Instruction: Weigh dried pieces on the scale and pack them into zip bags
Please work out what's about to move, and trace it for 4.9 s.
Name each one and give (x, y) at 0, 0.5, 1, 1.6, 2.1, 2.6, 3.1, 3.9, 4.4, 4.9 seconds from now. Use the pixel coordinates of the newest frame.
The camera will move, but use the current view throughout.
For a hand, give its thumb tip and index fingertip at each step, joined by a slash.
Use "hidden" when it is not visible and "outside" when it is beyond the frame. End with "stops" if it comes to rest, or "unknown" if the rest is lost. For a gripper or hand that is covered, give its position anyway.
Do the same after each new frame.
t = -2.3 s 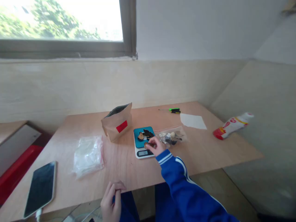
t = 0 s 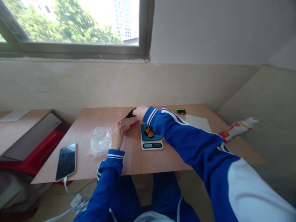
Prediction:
clear zip bag with red seal: hidden hidden hidden hidden hidden (106, 138) (120, 142) (129, 162) (123, 159) (122, 161)
dark narrow dried slice: hidden hidden hidden (154, 119) (155, 126) (157, 129) (157, 129) (157, 129) (158, 132) (171, 145)
left hand: (123, 124)/(122, 120) (125, 128)/(126, 124) (124, 128)/(125, 123) (121, 121)/(121, 120) (115, 125)/(114, 122) (112, 141)/(112, 139) (122, 157)/(121, 147) (114, 162)/(114, 153) (110, 160)/(111, 153) (108, 161)/(110, 154)

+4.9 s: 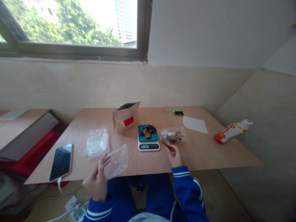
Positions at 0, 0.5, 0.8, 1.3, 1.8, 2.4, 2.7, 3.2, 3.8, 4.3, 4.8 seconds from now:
clear zip bag with red seal: (117, 162) (119, 160) (117, 160) (121, 159) (114, 163) (126, 160) (127, 154) (132, 141) (134, 144) (130, 142) (128, 142)
dark narrow dried slice: (167, 146) (180, 157) (178, 155) (165, 137) (135, 104) hidden hidden hidden hidden hidden hidden
bunch of tan and dark dried slices: (152, 129) (152, 129) (152, 129) (152, 129) (152, 129) (152, 129) (151, 130) (151, 130) (146, 129) (134, 140) (132, 139)
left hand: (102, 161)/(105, 154) (106, 158)/(108, 151) (103, 159)/(106, 152) (109, 158)/(111, 152) (102, 161)/(105, 156) (114, 157)/(117, 153) (117, 149)/(120, 147) (124, 137)/(127, 135) (126, 138)/(129, 137) (122, 138)/(125, 136) (118, 140)/(122, 136)
right hand: (167, 149)/(168, 146) (179, 158)/(180, 156) (177, 157)/(178, 155) (164, 138)/(164, 136) (132, 103)/(131, 100) (151, 131)/(149, 125) (150, 132)/(148, 127) (153, 132)/(151, 130) (148, 133)/(145, 129) (150, 134)/(147, 129) (148, 140)/(147, 135)

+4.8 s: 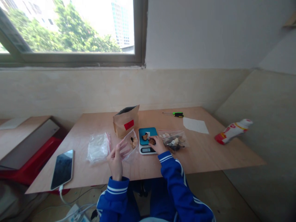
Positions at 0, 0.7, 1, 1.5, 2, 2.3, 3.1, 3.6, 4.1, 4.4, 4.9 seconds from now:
clear zip bag with red seal: (129, 146) (134, 143) (136, 144) (134, 144) (137, 145) (139, 146) (146, 148) (145, 148) (145, 150) (146, 148) (144, 149)
round brown dried slice: (152, 141) (139, 140) (138, 140) hidden hidden hidden hidden hidden hidden hidden hidden
small bunch of dark dried slices: (145, 137) (146, 137) (146, 137) (147, 136) (141, 143) hidden hidden hidden hidden hidden hidden
left hand: (119, 145)/(123, 141) (128, 139)/(131, 136) (129, 140)/(133, 138) (126, 142)/(131, 139) (130, 142)/(135, 140) (133, 140)/(138, 140) (134, 145)/(136, 145) (129, 143)/(132, 144) stops
right hand: (149, 143)/(148, 138) (138, 138)/(137, 129) (140, 136)/(139, 130) (146, 138)/(146, 135) (146, 134)/(143, 127) (149, 136)/(145, 131) (156, 135)/(157, 139) (160, 139)/(157, 137) (159, 140)/(157, 141) (161, 140)/(159, 141) (154, 143)/(152, 143)

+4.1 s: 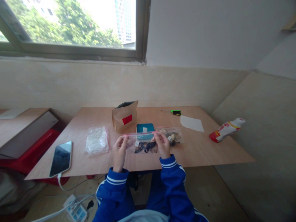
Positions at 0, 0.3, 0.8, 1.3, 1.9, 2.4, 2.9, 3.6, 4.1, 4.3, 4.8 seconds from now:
clear zip bag with red seal: (142, 143) (143, 141) (140, 141) (142, 141) (145, 138) (148, 137) (148, 135) (135, 138) (140, 144) (144, 146) (170, 135)
left hand: (127, 137)/(130, 138) (128, 136)/(130, 137) (128, 135)/(130, 137) (133, 136)/(132, 136) (139, 133)/(139, 131) (145, 135)/(144, 134) (144, 132)/(144, 133) (123, 132)/(121, 136) (127, 133)/(126, 139) (132, 136)/(134, 140) (135, 144)/(137, 146)
right hand: (155, 134)/(154, 135) (157, 134)/(155, 135) (150, 137)/(149, 137) (151, 135)/(151, 133) (148, 130)/(148, 134) (146, 134)/(146, 134) (147, 131)/(146, 134) (146, 132)/(143, 136) (153, 141)/(150, 140) (154, 147)/(154, 140) (181, 126)/(184, 125)

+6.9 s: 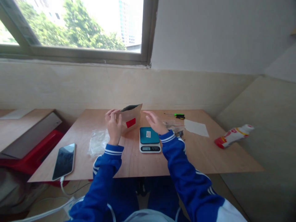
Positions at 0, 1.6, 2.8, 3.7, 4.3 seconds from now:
brown paper pouch with red label: (129, 120) (132, 131) stops
left hand: (119, 116)/(120, 112) (133, 135)/(134, 129) (125, 130)/(127, 127) (130, 133)/(131, 129) (125, 130)/(126, 126)
right hand: (146, 117)/(143, 112) (133, 131)/(129, 129) (154, 136)/(148, 132) (133, 137)/(129, 135) (148, 134)/(145, 124)

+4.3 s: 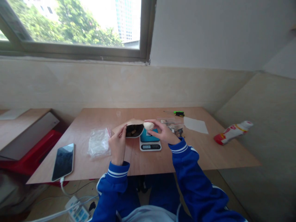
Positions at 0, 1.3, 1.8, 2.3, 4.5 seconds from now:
round white dried slice: (148, 125) hidden hidden (145, 134) hidden

